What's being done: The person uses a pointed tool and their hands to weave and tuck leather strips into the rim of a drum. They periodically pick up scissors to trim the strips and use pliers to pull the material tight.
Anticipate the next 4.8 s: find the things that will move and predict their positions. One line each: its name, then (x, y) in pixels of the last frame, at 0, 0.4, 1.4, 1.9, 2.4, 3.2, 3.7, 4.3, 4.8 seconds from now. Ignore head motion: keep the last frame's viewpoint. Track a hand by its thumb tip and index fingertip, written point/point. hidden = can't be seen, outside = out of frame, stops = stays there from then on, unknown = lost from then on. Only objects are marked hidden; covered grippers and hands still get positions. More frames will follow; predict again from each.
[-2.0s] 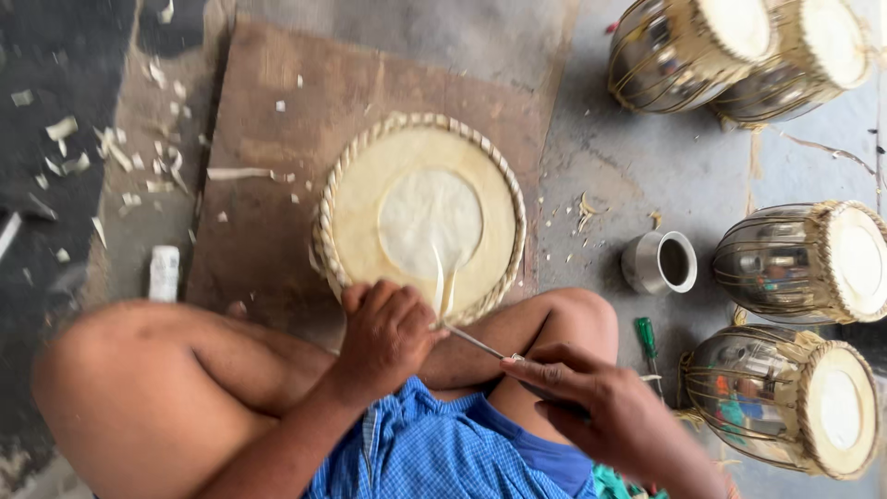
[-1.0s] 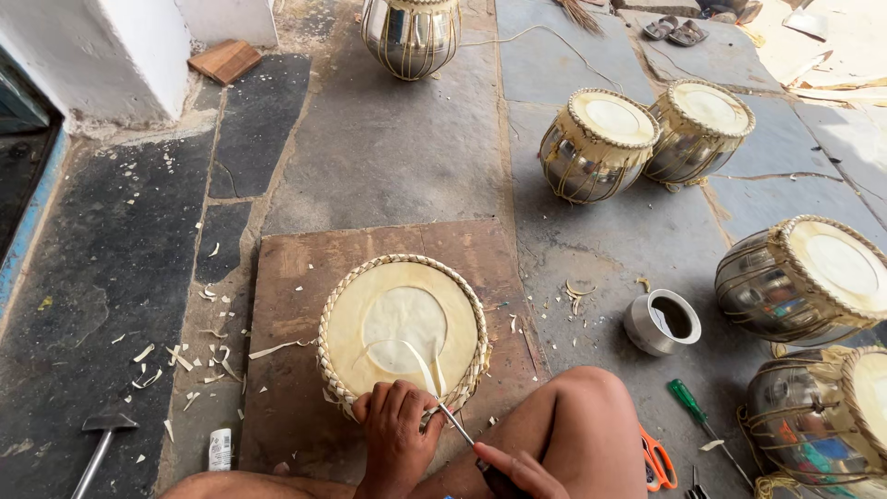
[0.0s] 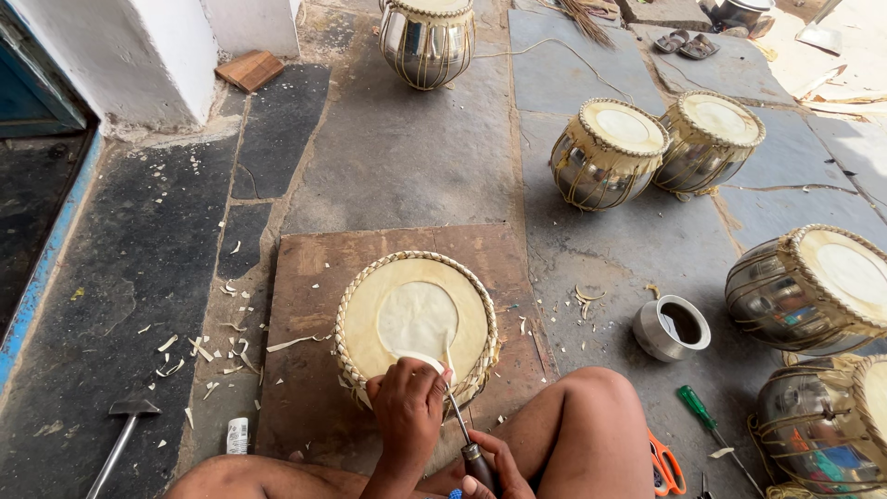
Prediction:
thin leather lacing strip: (424, 360) (473, 422) (454, 399) (443, 396) (446, 389) (445, 393) (440, 394) stops
left hand: (447, 375)/(441, 371) (450, 392)/(457, 373) (469, 417)/(456, 419) (453, 396)/(442, 397) (442, 386)/(430, 389) (439, 386)/(428, 388) stops
right hand: (469, 470)/(473, 433) (460, 380)/(458, 397) (475, 419)/(462, 389) (466, 480)/(469, 434) (461, 473)/(460, 435) (460, 475)/(459, 438) (464, 482)/(462, 444) (459, 482)/(457, 444) (456, 481)/(454, 445)

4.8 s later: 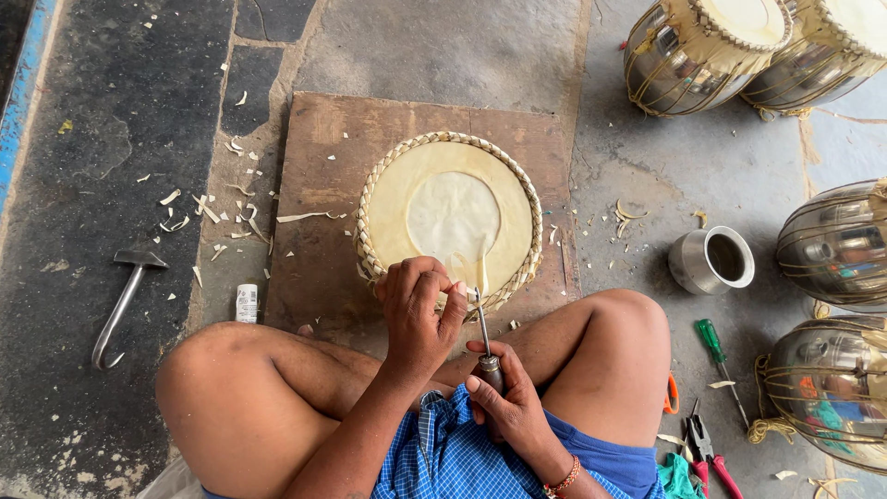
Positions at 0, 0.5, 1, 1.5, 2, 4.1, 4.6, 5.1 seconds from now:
wooden-handled awl: (489, 365) (480, 363) (493, 375) (486, 386) hidden (468, 371) (486, 380) (489, 416)
thin leather lacing strip: (468, 292) (462, 295) (474, 297) (473, 284) (474, 334) hidden hidden (474, 346)
pale rawhide sheet: hidden hidden hidden hidden hidden (821, 494) (734, 474) (734, 474)
left hand: (463, 285)/(449, 291) (468, 292)/(456, 295) (471, 295)/(458, 294) (473, 313)/(464, 300) (452, 316)/(448, 300) unknown
right hand: (468, 381)/(469, 347) (461, 378)/(465, 342) (485, 306)/(482, 290) (491, 363)/(497, 342) (479, 410)/(471, 395) outside (604, 409)/(602, 384) (559, 417)/(546, 383)

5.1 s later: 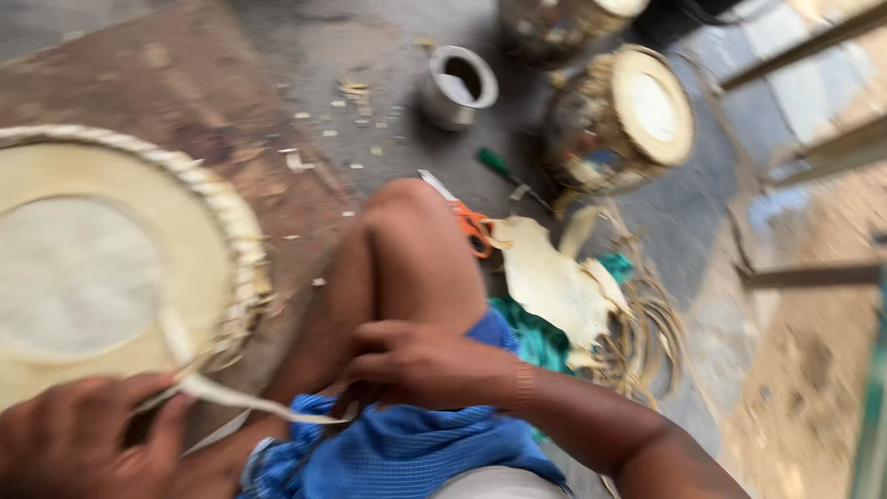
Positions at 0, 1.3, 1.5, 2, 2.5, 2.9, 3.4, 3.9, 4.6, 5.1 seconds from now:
wooden-handled awl: (346, 402) (557, 216) (458, 232) (225, 345) (205, 420) (356, 401) (371, 394) (355, 388) (329, 404) (305, 410)
thin leather lacing strip: (249, 402) (265, 421) (263, 429) (237, 442) (253, 443) (265, 443) (267, 436) (256, 419) (232, 402) (233, 408)
drum with braided rim: (90, 270) (118, 299) (94, 305) (85, 314) (82, 313) (84, 308) (75, 315) (59, 315) (45, 313) (48, 325)
left hand: (179, 401)/(154, 390) (181, 424)/(162, 415) (216, 414)/(190, 409) (221, 401)/(188, 416) (217, 399)/(190, 407) (214, 393)/(190, 403) (226, 391)/(187, 402) (215, 385)/(177, 404) (204, 385)/(170, 401) (200, 364)/(167, 370)
right hand: (383, 406)/(350, 386) (573, 187)/(576, 158) (467, 162)/(461, 143) (142, 326)/(126, 277) outside/(118, 471) (358, 459)/(353, 433) (372, 446)/(349, 395) (356, 428)/(335, 373) (330, 448)/(312, 383) (313, 415)/(278, 421)

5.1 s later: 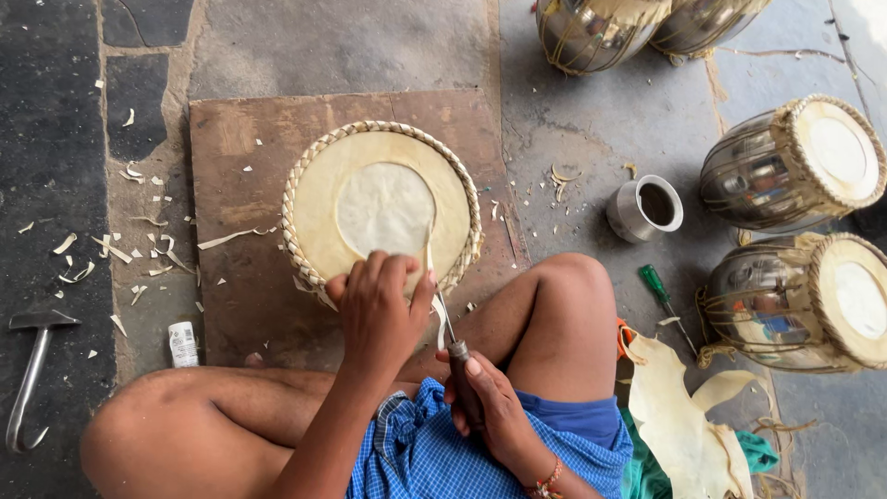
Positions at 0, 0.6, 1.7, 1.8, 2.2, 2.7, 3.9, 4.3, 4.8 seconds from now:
wooden-handled awl: (460, 360) (460, 371) (452, 361) (450, 359) (447, 353) (441, 352) (439, 348) (438, 347) (447, 346)
drum with braided rim: (383, 212) (390, 228) (409, 221) (407, 219) (402, 215) (409, 212) stops
left hand: (437, 279)/(419, 272) (435, 285)/(436, 293) (434, 288)/(427, 282) (430, 288)/(423, 282) (434, 283)/(426, 280) (429, 282)/(422, 282) (433, 280)/(427, 277) (431, 278)/(426, 277) (444, 282)/(439, 267)
right hand: (473, 363)/(439, 358) (447, 291)/(443, 295) (440, 367)/(429, 358) (435, 362)/(426, 352) (435, 358)/(424, 348) (429, 355)/(427, 343) (426, 352)/(422, 340) (425, 352)/(422, 339) (438, 361)/(446, 328)

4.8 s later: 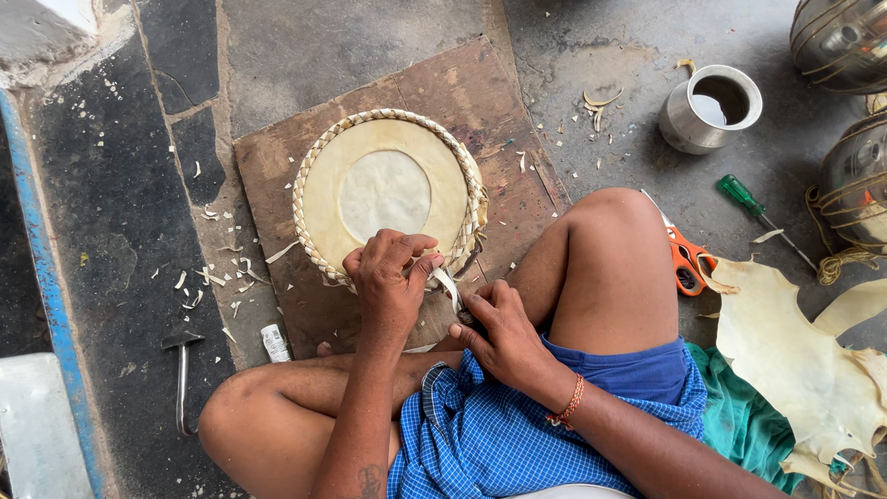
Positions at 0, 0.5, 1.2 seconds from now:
wooden-handled awl: (466, 316) (542, 340) (497, 358)
thin leather lacing strip: (448, 284) (491, 343) (451, 333)
drum with braided rim: (388, 197) (435, 207) (412, 200)
left hand: (441, 256)/(433, 242) (479, 300)/(474, 266) (448, 289)/(447, 252)
right hand: (458, 332)/(464, 299) (539, 358)/(517, 328) (472, 305)/(471, 298)

